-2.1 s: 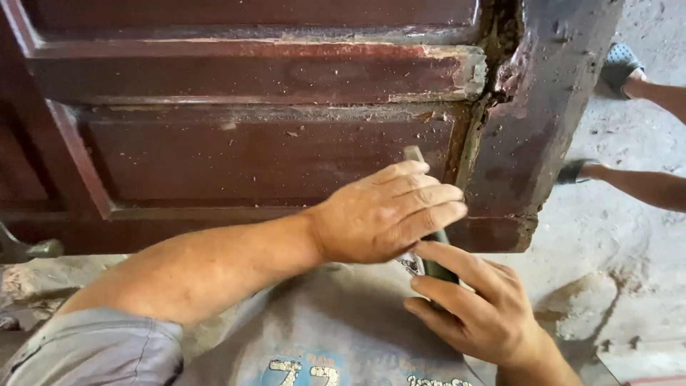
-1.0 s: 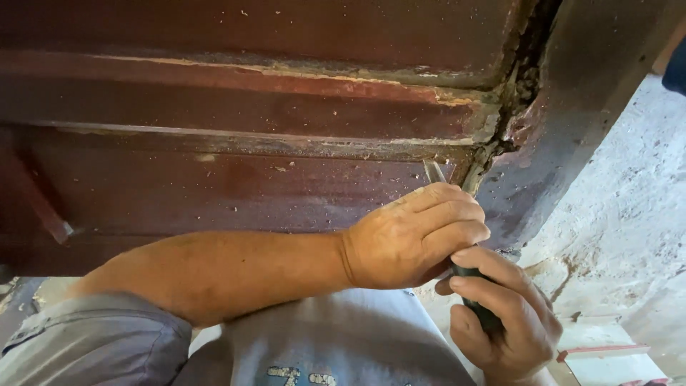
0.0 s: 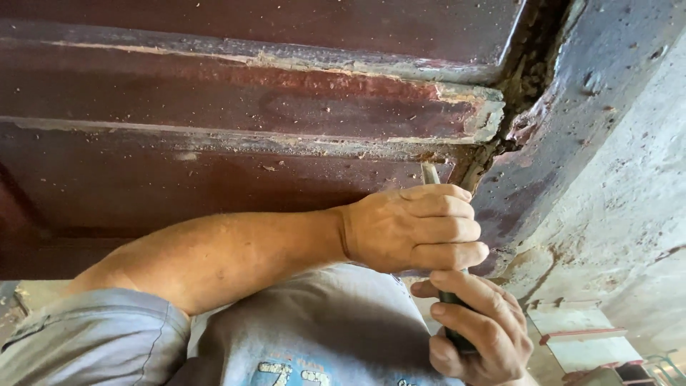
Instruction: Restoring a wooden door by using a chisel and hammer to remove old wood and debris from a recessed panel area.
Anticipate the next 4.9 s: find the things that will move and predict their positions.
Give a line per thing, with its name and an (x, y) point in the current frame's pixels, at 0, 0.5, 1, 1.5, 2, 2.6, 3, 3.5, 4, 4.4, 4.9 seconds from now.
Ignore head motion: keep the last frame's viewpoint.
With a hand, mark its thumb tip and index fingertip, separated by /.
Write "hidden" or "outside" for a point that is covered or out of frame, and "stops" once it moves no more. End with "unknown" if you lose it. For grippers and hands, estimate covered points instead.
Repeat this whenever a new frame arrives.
chisel with dark green handle: (447, 255) (455, 246) (454, 246) (460, 251) (458, 248) (465, 243) (467, 247) (458, 237) (464, 247) (456, 240) (458, 240)
left hand: (466, 248)/(482, 251) (462, 238)/(483, 228) (477, 248)/(489, 250) (479, 258)/(495, 249) (476, 237)/(488, 249) (489, 247)/(492, 247) (486, 238)/(491, 250) (482, 243)/(473, 248) (487, 232)/(496, 242) (483, 239)/(471, 243) (484, 232)/(492, 235)
right hand: (438, 345)/(436, 310) (466, 316)/(456, 289) (433, 336)/(445, 297) (455, 347)/(459, 297) (453, 328)/(458, 294) (466, 321)/(467, 292) (463, 329)/(465, 288) (454, 308)/(451, 283) (472, 330)/(459, 287) (451, 311)/(451, 279) (466, 322)/(456, 281)

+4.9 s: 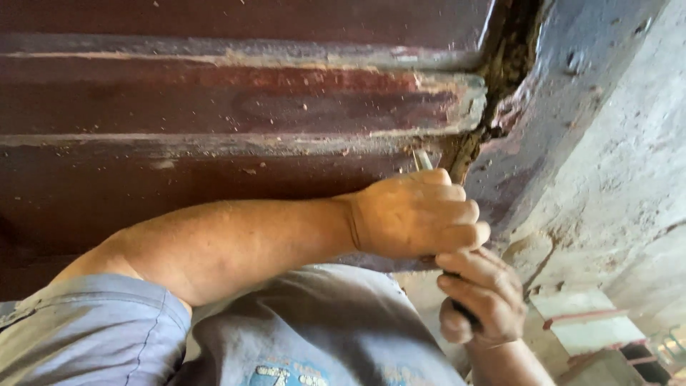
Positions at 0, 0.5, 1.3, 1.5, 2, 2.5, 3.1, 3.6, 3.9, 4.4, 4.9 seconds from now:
chisel with dark green handle: (444, 238) (442, 245) (433, 235) (438, 255) (376, 233) (308, 201) (333, 192) (375, 188) (369, 185) (351, 189) (328, 202)
left hand: (470, 227)/(477, 231) (471, 230)/(485, 229) (472, 226)/(474, 230) (456, 236)/(489, 237) (351, 265)/(367, 226) (288, 207)/(323, 196) (320, 200)/(342, 193) (367, 194)/(391, 181) (358, 188)/(386, 184) (350, 196)/(367, 182) (329, 207)/(343, 197)
right hand: (455, 322)/(444, 279) (463, 334)/(444, 285) (421, 318)/(430, 275) (401, 340)/(418, 293) (352, 364)/(356, 298) (526, 212)/(556, 196) (535, 186)/(531, 197) (537, 187)/(530, 192) (541, 189)/(533, 182) (538, 192)/(529, 185) (531, 190)/(524, 188)

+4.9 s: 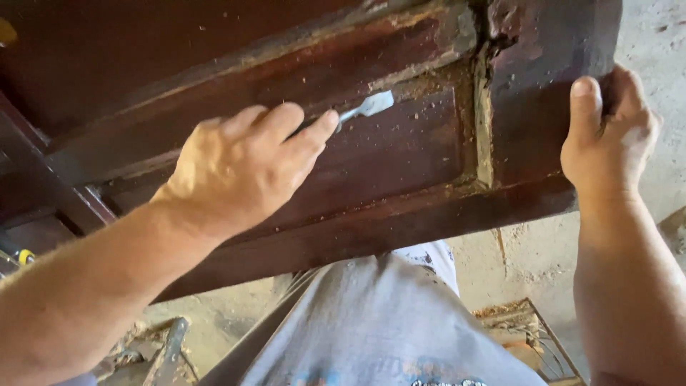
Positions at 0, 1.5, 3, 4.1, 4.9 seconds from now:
chisel with dark green handle: (319, 124) (370, 115) (351, 214) (370, 188) (495, 142)
left hand: (323, 130)/(331, 116) (380, 123)/(389, 97) (343, 238)/(350, 212) (365, 210)/(377, 196) (460, 176)/(464, 135)
right hand: (589, 82)/(586, 89) (596, 77)/(586, 76) (381, 208)/(389, 153) (386, 222)/(390, 164) (504, 187)/(513, 151)

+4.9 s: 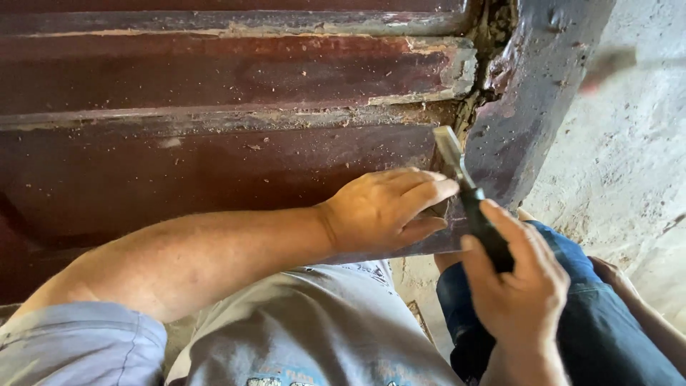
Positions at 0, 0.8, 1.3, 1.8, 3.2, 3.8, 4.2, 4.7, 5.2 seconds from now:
chisel with dark green handle: (472, 197) (470, 186) (470, 183) (468, 181) (458, 168) (520, 111) (514, 113) (513, 123) (479, 168)
left hand: (441, 223)/(452, 187) (441, 211)/(472, 157) (438, 219)/(468, 155) (449, 201)/(469, 153) (448, 188)/(468, 156) (514, 135)/(515, 113) (501, 135)/(498, 123) (496, 151)/(504, 130) (463, 171)/(462, 160)
right hand: (473, 238)/(487, 210) (486, 224)/(488, 190) (487, 223)/(488, 186) (488, 218)/(483, 181) (467, 276)/(458, 219) (666, 63)/(588, 92) (648, 77)/(577, 85) (654, 128)/(575, 141) (515, 282)/(456, 247)

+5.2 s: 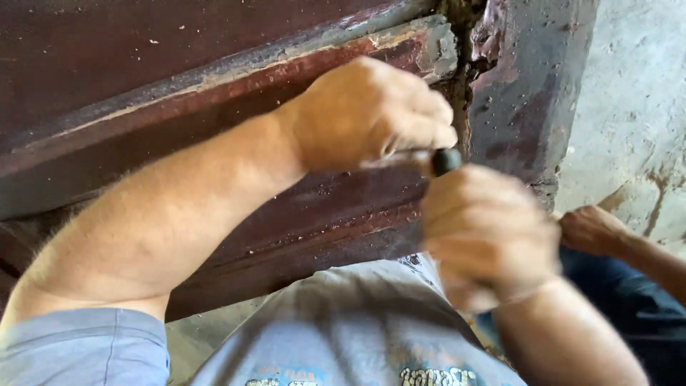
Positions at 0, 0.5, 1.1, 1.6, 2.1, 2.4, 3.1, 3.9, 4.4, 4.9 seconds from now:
chisel with dark green handle: (446, 161) (407, 222) (345, 157) (353, 131) (355, 132) (401, 138) (351, 137) (363, 134) (363, 136) (367, 140)
left hand: (444, 161)/(442, 150) (377, 217)/(381, 189) (336, 189)/(338, 148) (341, 155)/(345, 122) (354, 149)/(352, 117) (380, 177)/(380, 119) (335, 151)/(336, 131) (351, 143)/(360, 119) (351, 145)/(361, 122) (351, 153)/(358, 144)
right hand: (471, 293)/(426, 253) (335, 319)/(337, 313) (428, 169)/(412, 183) (516, 92)/(560, 54) (517, 93)/(561, 54) (522, 94)/(562, 55) (519, 92)/(565, 52) (509, 95)/(559, 52) (517, 94)/(564, 54) (360, 166)/(369, 136)

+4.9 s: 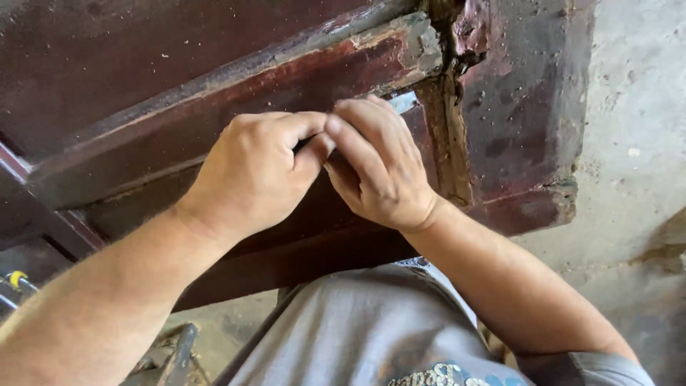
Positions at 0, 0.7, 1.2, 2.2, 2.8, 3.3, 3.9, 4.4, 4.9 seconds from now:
chisel with dark green handle: (339, 129) (360, 119) (342, 131) (348, 125) (363, 121) (354, 120) (304, 125) (278, 159) (294, 161)
left hand: (326, 142)/(334, 134) (336, 139)/(317, 155) (321, 152)/(296, 172) (322, 142)/(298, 155) (327, 144)/(303, 161) (321, 145)/(313, 161) (284, 148)/(292, 129) (261, 183)/(267, 153) (275, 184)/(289, 153)
right hand: (333, 154)/(332, 122) (349, 132)/(337, 94) (338, 144)/(316, 115) (332, 134)/(318, 104) (355, 135)/(335, 106) (333, 144)/(321, 109) (332, 144)/(310, 128) (393, 109)/(406, 99) (329, 231)/(332, 191)

